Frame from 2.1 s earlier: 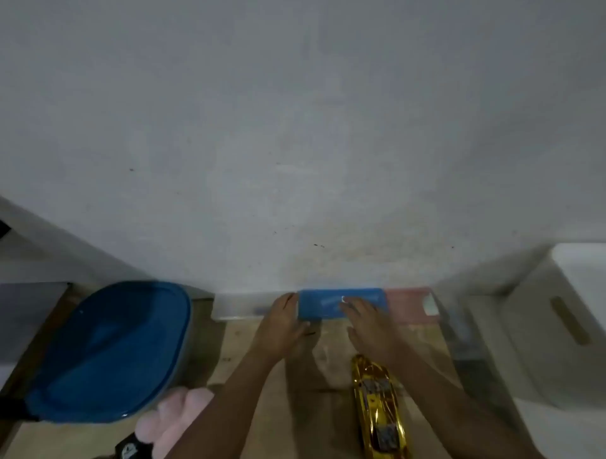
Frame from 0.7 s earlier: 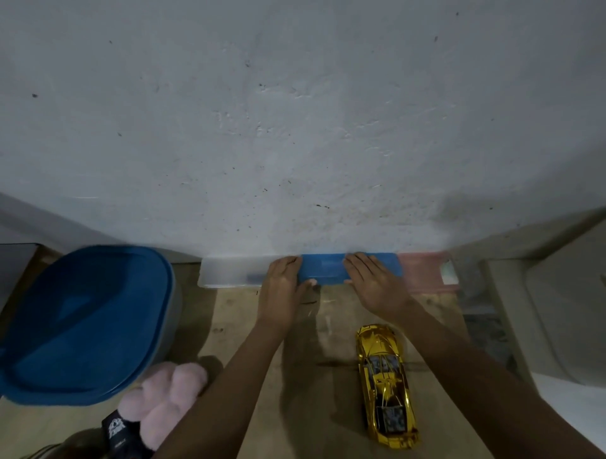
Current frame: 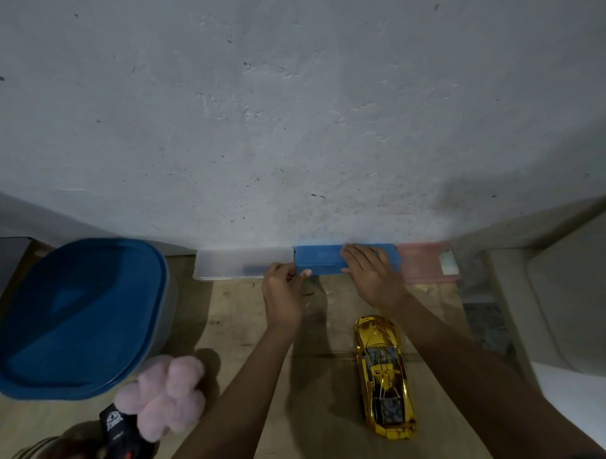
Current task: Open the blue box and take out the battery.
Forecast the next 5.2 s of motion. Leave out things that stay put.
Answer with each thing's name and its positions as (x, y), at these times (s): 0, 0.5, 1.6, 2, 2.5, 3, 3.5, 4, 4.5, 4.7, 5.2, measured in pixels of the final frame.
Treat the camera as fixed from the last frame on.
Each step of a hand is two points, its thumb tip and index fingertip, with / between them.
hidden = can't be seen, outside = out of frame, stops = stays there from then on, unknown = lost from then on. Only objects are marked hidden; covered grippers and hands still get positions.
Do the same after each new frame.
bunch of batteries: hidden hidden hidden (337, 270) (337, 270) (337, 270) (325, 276) (324, 282) (323, 279) (338, 273) (345, 300)
left hand: (307, 270)/(302, 269) (309, 262)/(305, 267) (318, 260)/(308, 251) (311, 279)/(304, 267) (310, 279)/(305, 266) (314, 279)/(302, 248) (316, 279)/(304, 249) (311, 284)/(304, 253) (309, 286)/(301, 253) (309, 286)/(297, 251) (309, 284)/(297, 250)
right hand: (344, 258)/(348, 248) (344, 258)/(349, 252) (343, 250)/(345, 240) (343, 243)/(347, 237) (367, 251)/(369, 254) (388, 268)/(380, 263) (330, 279)/(324, 259) (324, 283)/(322, 270) (328, 280)/(328, 275) (337, 276)/(335, 267) (353, 305)/(340, 290)

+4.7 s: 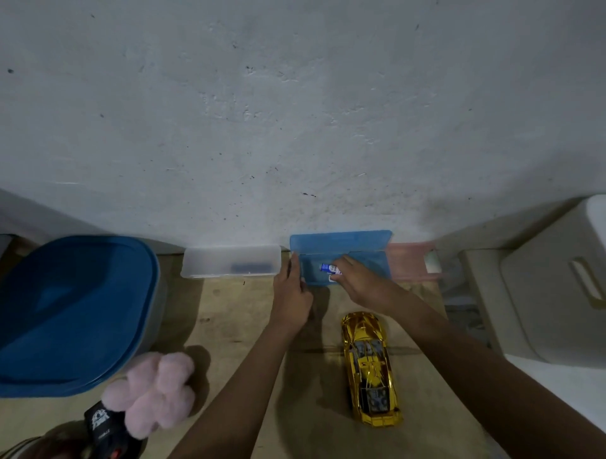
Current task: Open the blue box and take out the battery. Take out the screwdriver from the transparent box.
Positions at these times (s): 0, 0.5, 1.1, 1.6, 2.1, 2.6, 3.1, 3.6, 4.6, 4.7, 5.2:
blue plastic box: (341, 258) (340, 258) (340, 261) (339, 260) (339, 260) (356, 257) stops
bunch of batteries: (331, 271) (338, 296) (344, 295) stops
left hand: (303, 284)/(292, 250) (303, 281)/(291, 248) (300, 275)/(296, 266) (299, 273)/(295, 262) (298, 277)/(298, 267) (200, 287)/(177, 269) (195, 272)/(186, 258) (192, 269)/(186, 258) (188, 281)/(181, 266) stops
right hand: (331, 274)/(328, 265) (346, 301)/(333, 287) (342, 257)/(339, 243) (342, 276)/(336, 266) (340, 274)/(333, 266) (254, 293)/(242, 275) (217, 271)/(222, 251) (218, 264)/(225, 245) (248, 275)/(243, 269) (246, 268)/(240, 260) (246, 262)/(249, 254)

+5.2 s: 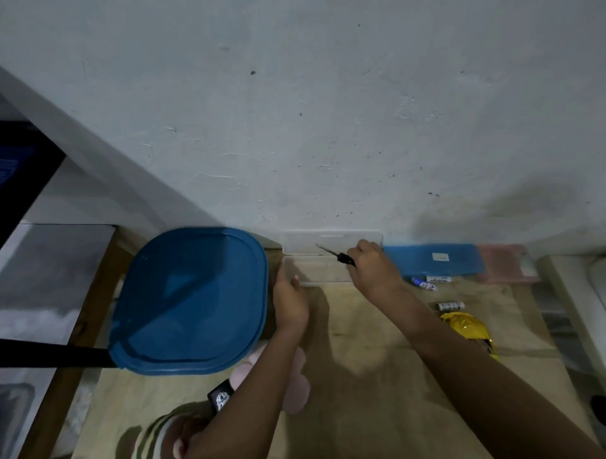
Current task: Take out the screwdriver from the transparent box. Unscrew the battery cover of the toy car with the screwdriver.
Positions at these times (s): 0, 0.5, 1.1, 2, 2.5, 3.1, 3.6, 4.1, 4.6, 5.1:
transparent plastic box: (331, 257) (341, 281) stops
gold toy car: (472, 333) (472, 333) (475, 367) (515, 311) (557, 291) (550, 298) (511, 317) (441, 339) (435, 307) (462, 304)
black-handled screwdriver: (345, 258) (535, 332) (557, 394) outside outside outside outside (550, 387) outside outside
black battery cover: hidden hidden hidden (545, 329) (577, 303) (571, 313) (529, 331) (456, 352) (455, 324) (485, 325)
left hand: (294, 277)/(285, 257) (432, 305)/(419, 284) (532, 391)/(458, 325) (586, 368)/(543, 319) (599, 368)/(586, 250) (576, 373)/(601, 281) (516, 381)/(543, 313) (454, 398)/(452, 331) (455, 372)/(451, 300) (485, 376)/(480, 294)
right hand: (350, 258)/(349, 251) (507, 319)/(507, 328) (527, 387)/(534, 388) (568, 269)/(539, 262) (604, 236)/(594, 234) (599, 243)/(581, 233) (584, 276)/(566, 271) (519, 376)/(537, 387) outside (589, 316)/(602, 345)

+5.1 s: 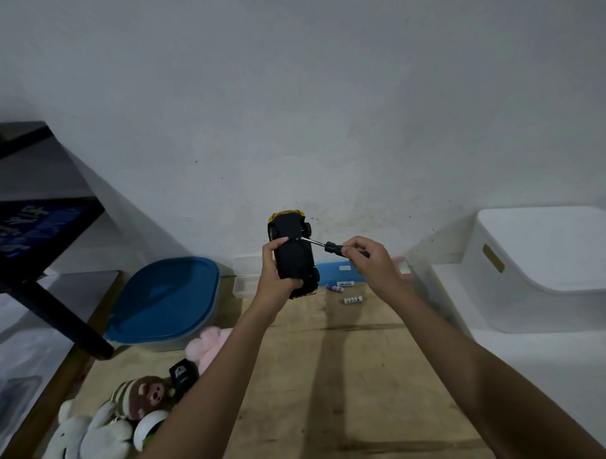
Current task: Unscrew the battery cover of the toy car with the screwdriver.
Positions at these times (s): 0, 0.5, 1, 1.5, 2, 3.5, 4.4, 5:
gold toy car: (293, 254) (295, 258) (295, 259) (291, 257) (292, 255) (287, 252) (272, 267) (288, 307)
black-handled screwdriver: (333, 248) (332, 252) (330, 245) (316, 235) (309, 229) (291, 217) (334, 220) (386, 328)
black battery cover: (294, 256) (297, 260) (296, 262) (294, 259) (293, 255) (287, 252) (272, 265) (289, 304)
left hand: (301, 284)/(289, 240) (302, 289)/(291, 244) (296, 290)/(294, 246) (293, 284)/(290, 243) (295, 281)/(291, 242) (288, 277)/(282, 237) (278, 290)/(265, 252) (293, 333)/(284, 292)
right hand: (345, 248)/(341, 254) (343, 252)/(339, 260) (338, 245)/(332, 244) (323, 224)/(325, 231) (322, 223)/(316, 226) (294, 219)/(295, 214) (349, 225)/(346, 215) (394, 343)/(391, 329)

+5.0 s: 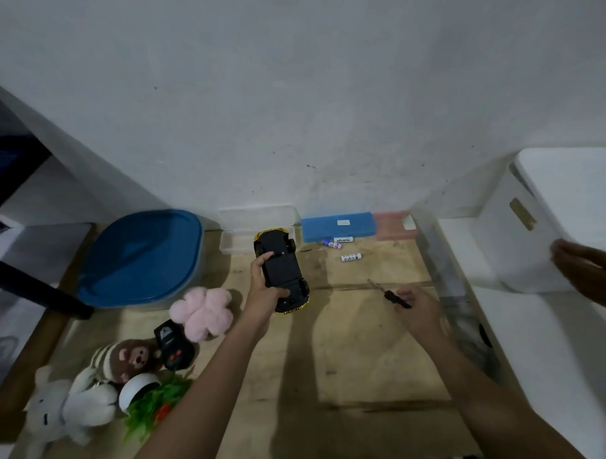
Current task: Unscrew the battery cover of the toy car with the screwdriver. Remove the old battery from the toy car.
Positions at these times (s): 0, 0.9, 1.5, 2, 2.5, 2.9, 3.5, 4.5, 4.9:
gold toy car: (281, 271) (286, 270) (290, 268) (263, 266) (274, 263) (298, 224) (311, 208) (309, 213) (287, 229)
black battery cover: (282, 270) (285, 272) (289, 270) (339, 274) (352, 310) stops
blue and white battery: hidden hidden hidden (261, 259) (273, 256) (298, 217) (313, 201) (311, 204) (346, 194)
blue and white battery: hidden hidden hidden (263, 267) (274, 264) (299, 225) (311, 211) (307, 217) (287, 230)
blue and white battery: hidden hidden hidden (265, 275) (276, 272) (300, 235) (312, 221) (311, 226) (290, 239)
left hand: (287, 298)/(276, 255) (289, 301)/(282, 257) (291, 298)/(285, 251) (269, 296)/(255, 247) (278, 291)/(267, 242) (300, 256)/(293, 200) (310, 246)/(310, 185) (310, 250)/(306, 191) (293, 262)/(283, 206)
right hand: (395, 306)/(393, 292) (299, 258)/(301, 255) (301, 256)/(304, 255) (352, 271)/(354, 275) (369, 296)/(374, 302) (318, 212)/(310, 214) (339, 198)/(325, 200) (315, 205)/(319, 196) (349, 194)/(348, 182)

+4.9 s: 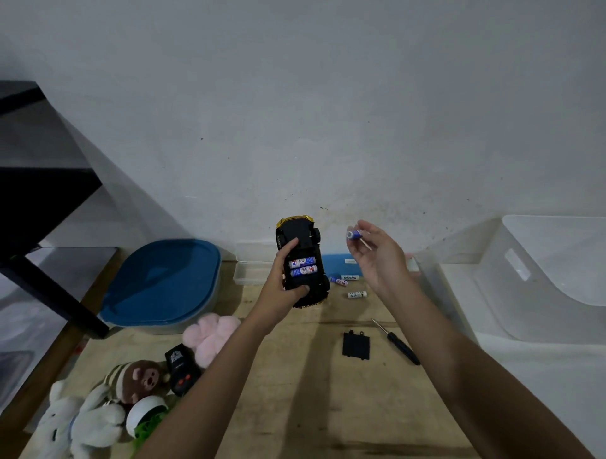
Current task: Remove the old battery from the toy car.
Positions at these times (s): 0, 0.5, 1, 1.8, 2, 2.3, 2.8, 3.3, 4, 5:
gold toy car: (302, 261) (301, 265) (316, 262) (311, 263) (311, 266) (310, 275) (304, 271) (307, 266) (306, 253) (317, 259)
blue and white battery: (355, 234) hidden hidden hidden hidden hidden hidden (359, 277) hidden (353, 264)
blue and white battery: (302, 262) (302, 266) (319, 264) (313, 263) (312, 267) (304, 275) (333, 243) (356, 260) hidden (346, 263)
blue and white battery: (304, 271) (303, 275) (308, 274) (316, 272) (308, 277) (305, 284) (305, 280) (307, 275) (310, 263) (319, 266)
left hand: (305, 291)/(300, 240) (304, 296)/(300, 246) (327, 294)/(312, 240) (322, 296)/(307, 241) (320, 300)/(308, 245) (316, 307)/(307, 252) (311, 301)/(298, 245) (314, 296)/(299, 241) (322, 285)/(301, 229) (324, 291)/(307, 233)
right hand: (358, 234)/(357, 224) (317, 264)/(314, 262) (306, 265)/(326, 260) (307, 265)/(331, 251) (306, 268)/(308, 252) (305, 275)/(304, 267) (338, 235)/(328, 238) (353, 241)/(346, 246) (334, 255)/(323, 260) (322, 266)/(319, 258)

